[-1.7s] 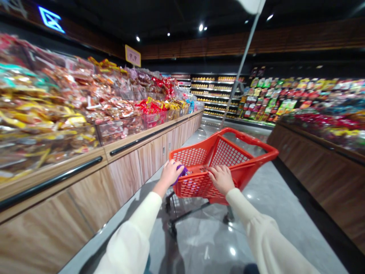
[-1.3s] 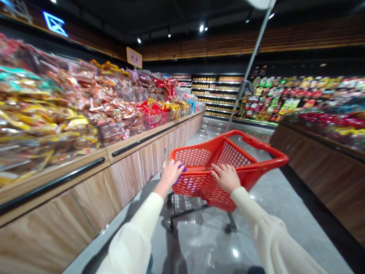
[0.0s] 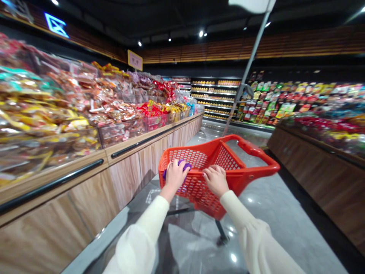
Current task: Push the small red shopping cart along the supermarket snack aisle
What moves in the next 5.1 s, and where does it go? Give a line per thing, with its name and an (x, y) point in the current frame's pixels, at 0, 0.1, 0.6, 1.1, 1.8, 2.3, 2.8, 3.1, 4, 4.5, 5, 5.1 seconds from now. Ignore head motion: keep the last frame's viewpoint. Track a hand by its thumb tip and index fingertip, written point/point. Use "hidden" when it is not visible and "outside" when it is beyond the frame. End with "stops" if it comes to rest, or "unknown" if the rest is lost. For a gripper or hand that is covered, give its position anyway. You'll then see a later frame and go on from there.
purple cleaning cloth: (180, 168) (179, 167) (181, 169) (184, 167) (168, 170) (167, 177) (179, 176) (171, 171) (195, 173) (192, 169) (200, 172) (201, 173)
left hand: (188, 167)/(185, 164) (185, 166)/(182, 163) (185, 169)/(182, 163) (186, 172)/(185, 166) (174, 173)/(171, 168) (171, 176)/(165, 173) (183, 178)/(177, 174) (177, 174)/(173, 170) (196, 176)/(198, 171) (194, 167)/(197, 162) (210, 165)/(206, 166) (213, 164)/(208, 166)
right hand: (203, 172)/(202, 174) (205, 172)/(203, 173) (211, 171)/(210, 168) (209, 169)/(207, 172) (209, 169)/(208, 171) (208, 170)/(206, 169) (210, 173)/(207, 169) (212, 173)/(210, 167) (218, 172)/(217, 172) (226, 173)/(225, 167) (229, 174)/(228, 171) (228, 174)/(227, 171)

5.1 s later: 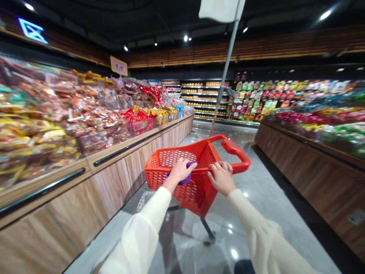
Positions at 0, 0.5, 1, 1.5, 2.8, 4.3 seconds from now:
small red shopping cart: (194, 173) (194, 173) (193, 173) (190, 171) (193, 164) (195, 164)
purple cleaning cloth: (185, 173) (184, 174) (185, 173) (184, 170) (187, 159) (192, 158)
left hand: (195, 163)/(192, 165) (194, 164)/(192, 166) (192, 163)/(192, 161) (192, 160)/(192, 161) (190, 150)/(192, 149) (198, 160)/(196, 158)
right hand: (208, 171)/(208, 168) (216, 168)/(217, 167) (224, 168)/(222, 166) (219, 169)/(217, 164) (203, 169)/(202, 163) (206, 172)/(208, 157)

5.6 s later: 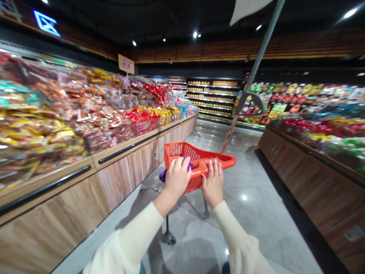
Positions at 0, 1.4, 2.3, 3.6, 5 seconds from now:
small red shopping cart: (189, 167) (177, 166) (188, 169) (195, 167) (196, 171)
purple cleaning cloth: (177, 168) (178, 163) (198, 164) (191, 165) (190, 168)
left hand: (189, 166)/(190, 157) (188, 164)/(189, 156) (208, 168)/(209, 160) (199, 169)/(202, 160) (197, 166)/(197, 164)
right hand: (203, 173)/(210, 160) (203, 165)/(201, 158) (214, 169)/(211, 162) (211, 170)/(208, 159) (213, 170)/(209, 171)

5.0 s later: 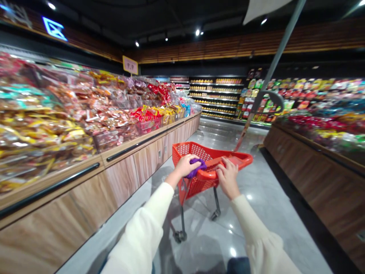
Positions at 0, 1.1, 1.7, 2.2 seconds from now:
small red shopping cart: (201, 170) (204, 179) (203, 183) (204, 183)
purple cleaning cloth: (195, 167) (199, 175) (204, 180) (202, 178)
left hand: (202, 164)/(202, 162) (203, 171)/(202, 168) (205, 177)/(204, 173) (205, 176)/(205, 172)
right hand: (218, 169)/(214, 170) (232, 182)/(227, 183) (215, 181)/(215, 179) (217, 179)/(218, 180)

